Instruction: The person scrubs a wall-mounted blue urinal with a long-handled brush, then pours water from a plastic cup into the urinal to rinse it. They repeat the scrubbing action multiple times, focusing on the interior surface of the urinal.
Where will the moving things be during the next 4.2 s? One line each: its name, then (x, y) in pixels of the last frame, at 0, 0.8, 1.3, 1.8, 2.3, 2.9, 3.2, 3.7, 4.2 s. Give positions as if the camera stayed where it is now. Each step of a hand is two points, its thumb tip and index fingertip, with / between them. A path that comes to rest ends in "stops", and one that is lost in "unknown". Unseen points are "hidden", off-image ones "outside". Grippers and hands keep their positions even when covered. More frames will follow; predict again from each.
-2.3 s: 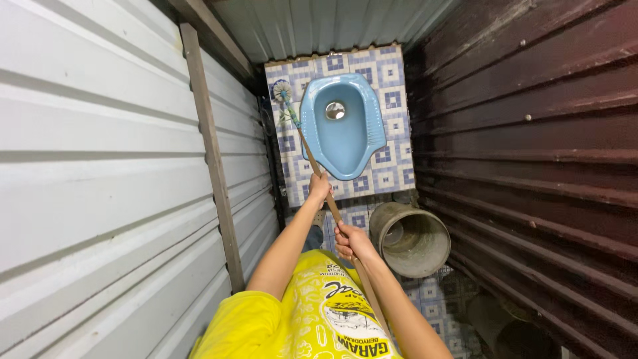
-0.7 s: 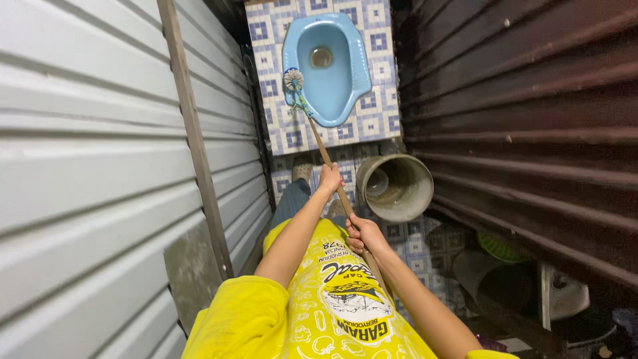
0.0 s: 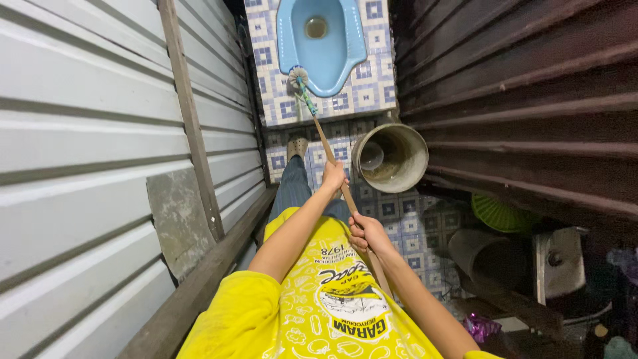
long wooden-handled scrub brush: (336, 172) (318, 107) (315, 110) (312, 128) (322, 144) (354, 157) (340, 138) (347, 119) (326, 116)
left hand: (342, 157)/(343, 165) (320, 95)/(320, 103) (319, 95)/(320, 108) (320, 119)/(318, 125) (328, 135)/(327, 141) (358, 146)/(358, 155) (341, 128)/(340, 135) (351, 110)/(349, 117) (331, 106)/(327, 112)
right hand: (356, 211)/(352, 222) (329, 136)/(325, 146) (324, 139)/(321, 149) (325, 164)/(324, 176) (337, 180)/(334, 190) (367, 193)/(362, 201) (352, 165)/(349, 173) (356, 142)/(350, 150) (335, 135)/(331, 142)

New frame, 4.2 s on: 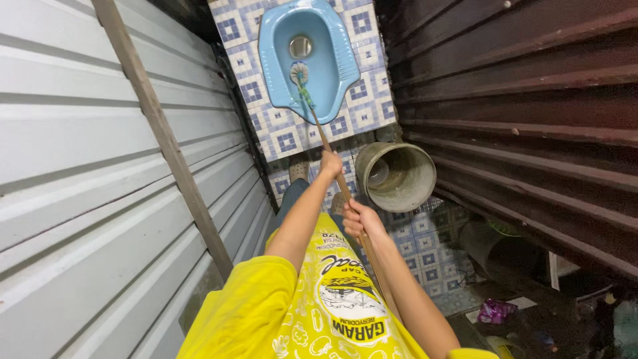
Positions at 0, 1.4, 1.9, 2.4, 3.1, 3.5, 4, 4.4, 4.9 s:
long wooden-handled scrub brush: (337, 170) (414, 250) (406, 211) (408, 208) (395, 167) (393, 176) (391, 125) (365, 74) (322, 67)
left hand: (339, 150)/(335, 155) (417, 223)/(414, 231) (410, 190)/(406, 201) (413, 191)/(409, 200) (401, 149)/(393, 158) (399, 160)/(394, 165) (397, 107)/(391, 119) (364, 55)/(358, 63) (315, 46)/(319, 57)
right hand: (352, 199)/(348, 208) (430, 294)/(425, 302) (416, 251)/(410, 259) (412, 248)/(405, 255) (402, 205)/(394, 211) (401, 219)/(392, 226) (399, 160)/(390, 168) (379, 101)/(373, 112) (347, 83)/(344, 95)

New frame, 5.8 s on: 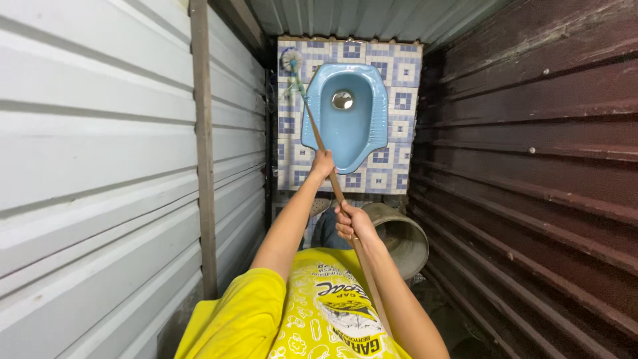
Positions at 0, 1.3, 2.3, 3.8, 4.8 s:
long wooden-handled scrub brush: (329, 167) (323, 198) (321, 258) outside outside
left hand: (330, 147)/(329, 152) (327, 189)/(326, 173) (322, 254)/(324, 238) outside outside
right hand: (345, 201)/(339, 211) (334, 227)/(330, 242) (333, 302)/(326, 306) outside outside

